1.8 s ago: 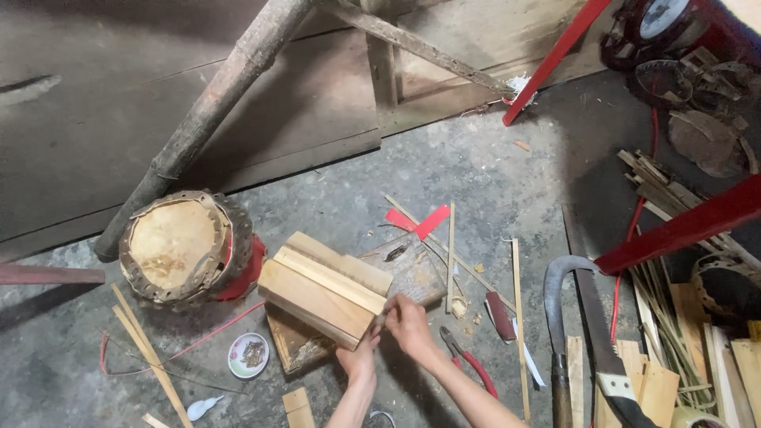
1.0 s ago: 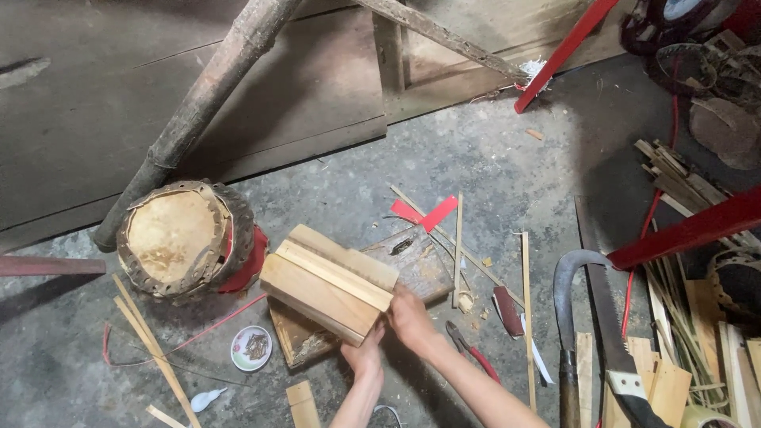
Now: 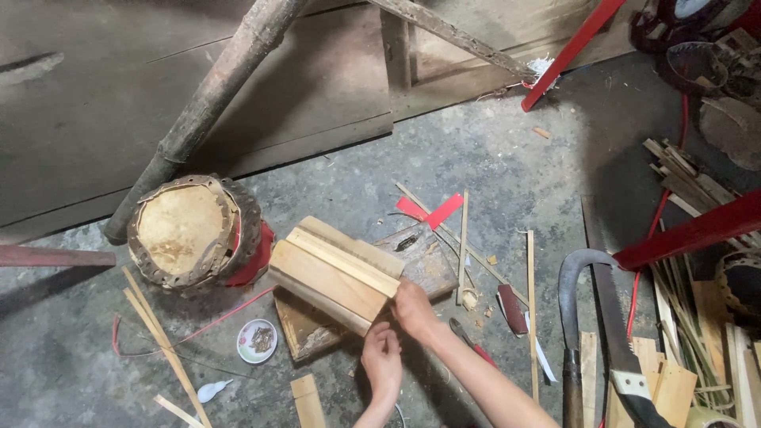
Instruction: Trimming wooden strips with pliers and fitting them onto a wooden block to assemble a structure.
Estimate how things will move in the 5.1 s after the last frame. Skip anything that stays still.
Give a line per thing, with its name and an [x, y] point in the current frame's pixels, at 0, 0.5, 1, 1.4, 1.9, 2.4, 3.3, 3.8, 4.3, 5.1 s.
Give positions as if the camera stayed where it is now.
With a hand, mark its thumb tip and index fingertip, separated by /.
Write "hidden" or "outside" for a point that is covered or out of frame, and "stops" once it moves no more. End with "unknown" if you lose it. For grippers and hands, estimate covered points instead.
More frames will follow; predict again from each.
left hand: [392, 337]/[389, 326] [386, 323]/[384, 312] [387, 325]/[390, 324] [387, 328]/[384, 315] [323, 317]/[321, 318] [322, 309]/[322, 315] [321, 315]/[322, 318] [318, 313]/[319, 315] [311, 305]/[311, 310] [363, 333]/[333, 320]
right hand: [400, 303]/[387, 297] [391, 295]/[379, 293] [406, 296]/[397, 289] [403, 279]/[399, 256] [402, 280]/[404, 254] [400, 282]/[398, 254] [400, 283]/[394, 260] stops

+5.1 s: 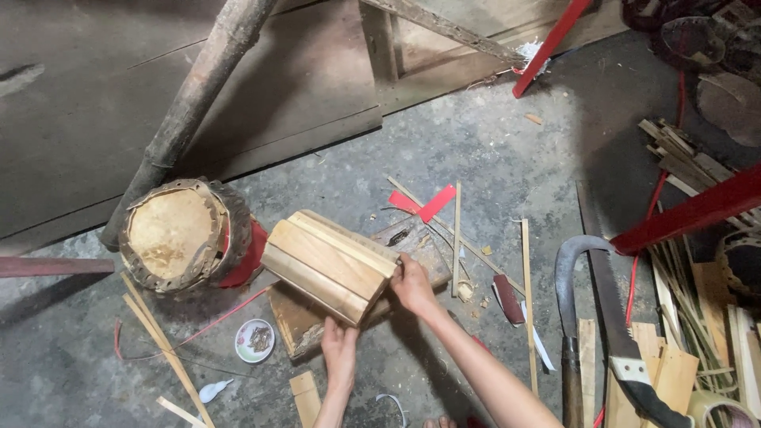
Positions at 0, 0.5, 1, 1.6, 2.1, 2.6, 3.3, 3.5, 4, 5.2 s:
left hand: [358, 329]/[329, 317] [375, 309]/[343, 297] [377, 303]/[333, 294] [374, 306]/[341, 298] [376, 304]/[341, 300] [372, 306]/[344, 299] [371, 309]/[340, 302] [371, 309]/[340, 302] [370, 308]/[351, 302] [371, 306]/[362, 309]
right hand: [395, 274]/[389, 256] [394, 277]/[386, 261] [396, 278]/[387, 263] [396, 278]/[385, 264] [398, 278]/[387, 262] [397, 281]/[387, 268] [393, 284]/[395, 260] [391, 284]/[394, 269] [384, 297]/[371, 290] [369, 300]/[357, 282]

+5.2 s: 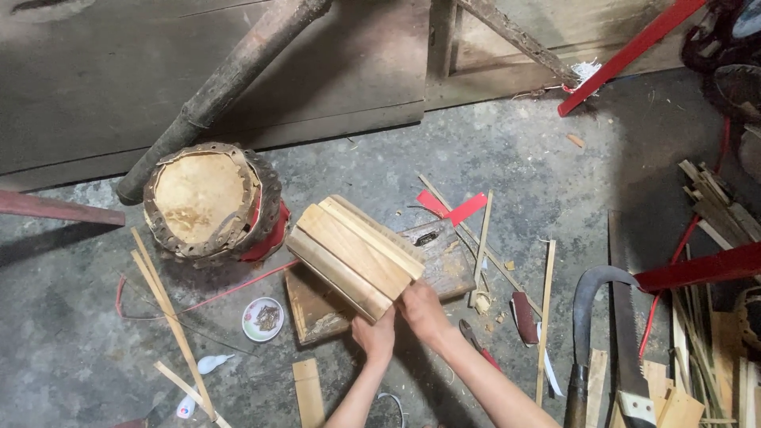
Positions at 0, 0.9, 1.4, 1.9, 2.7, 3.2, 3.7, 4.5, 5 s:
red-handled pliers: [478, 346] [478, 346] [478, 346] [478, 346] [474, 354] [418, 329] stops
left hand: [388, 302]/[378, 303] [391, 307]/[376, 298] [392, 306]/[370, 294] [393, 308]/[390, 304] [392, 310]/[392, 304] [391, 309]/[378, 296] [389, 310]/[390, 306] stops
right hand: [393, 296]/[384, 276] [394, 301]/[388, 285] [395, 300]/[390, 286] [414, 307]/[410, 295] [471, 383]/[492, 360] [418, 351]/[426, 312] stops

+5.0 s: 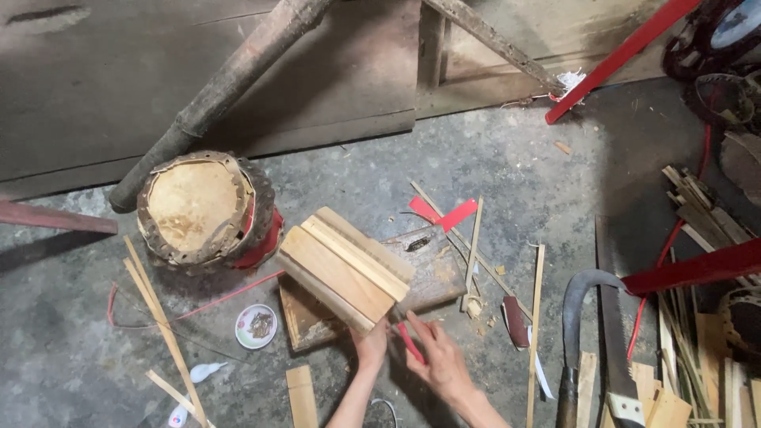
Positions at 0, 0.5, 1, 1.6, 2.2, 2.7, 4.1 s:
red-handled pliers: [405, 333] [413, 329] [410, 332] [408, 330] [407, 331] [414, 323] [414, 320]

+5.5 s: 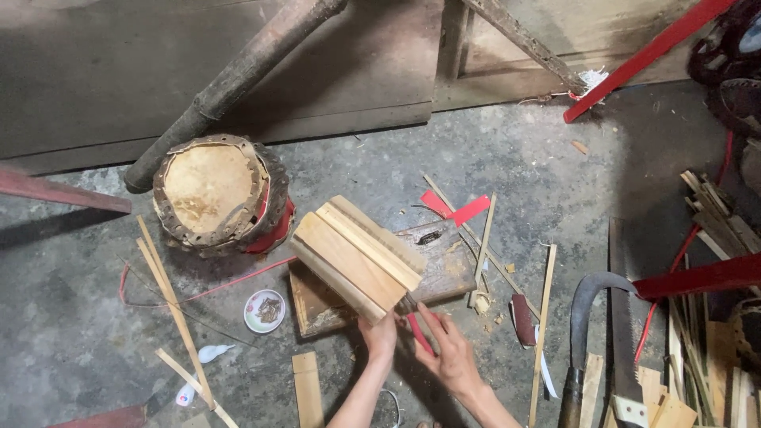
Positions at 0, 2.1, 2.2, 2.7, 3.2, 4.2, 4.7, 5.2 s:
red-handled pliers: [417, 323] [469, 380] [462, 379] [462, 379] [462, 379] [462, 379] hidden hidden
right hand: [412, 347]/[422, 311] [481, 382]/[480, 367] [468, 362]/[469, 342] [413, 282]/[412, 276] [409, 288]/[408, 271] stops

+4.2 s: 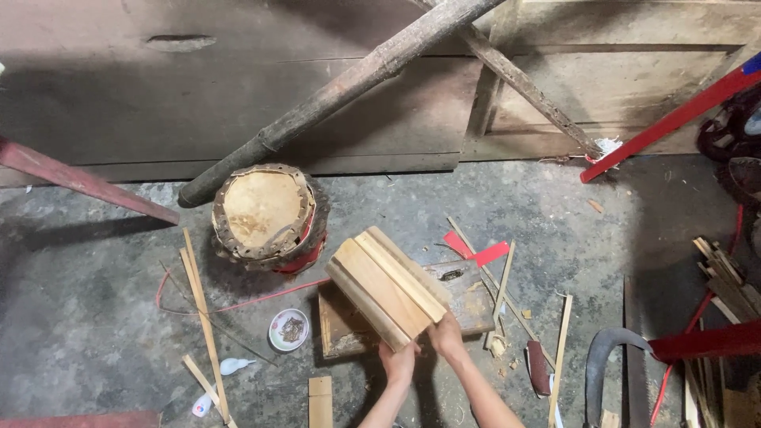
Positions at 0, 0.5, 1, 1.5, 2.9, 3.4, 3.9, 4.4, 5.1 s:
left hand: [415, 345]/[402, 336] [413, 335]/[404, 335] [413, 336]/[413, 347] [415, 333]/[415, 340] [359, 240]/[360, 243] [349, 225]/[357, 235] [343, 230]/[337, 236] [345, 238]/[357, 250] [326, 240]/[342, 257]

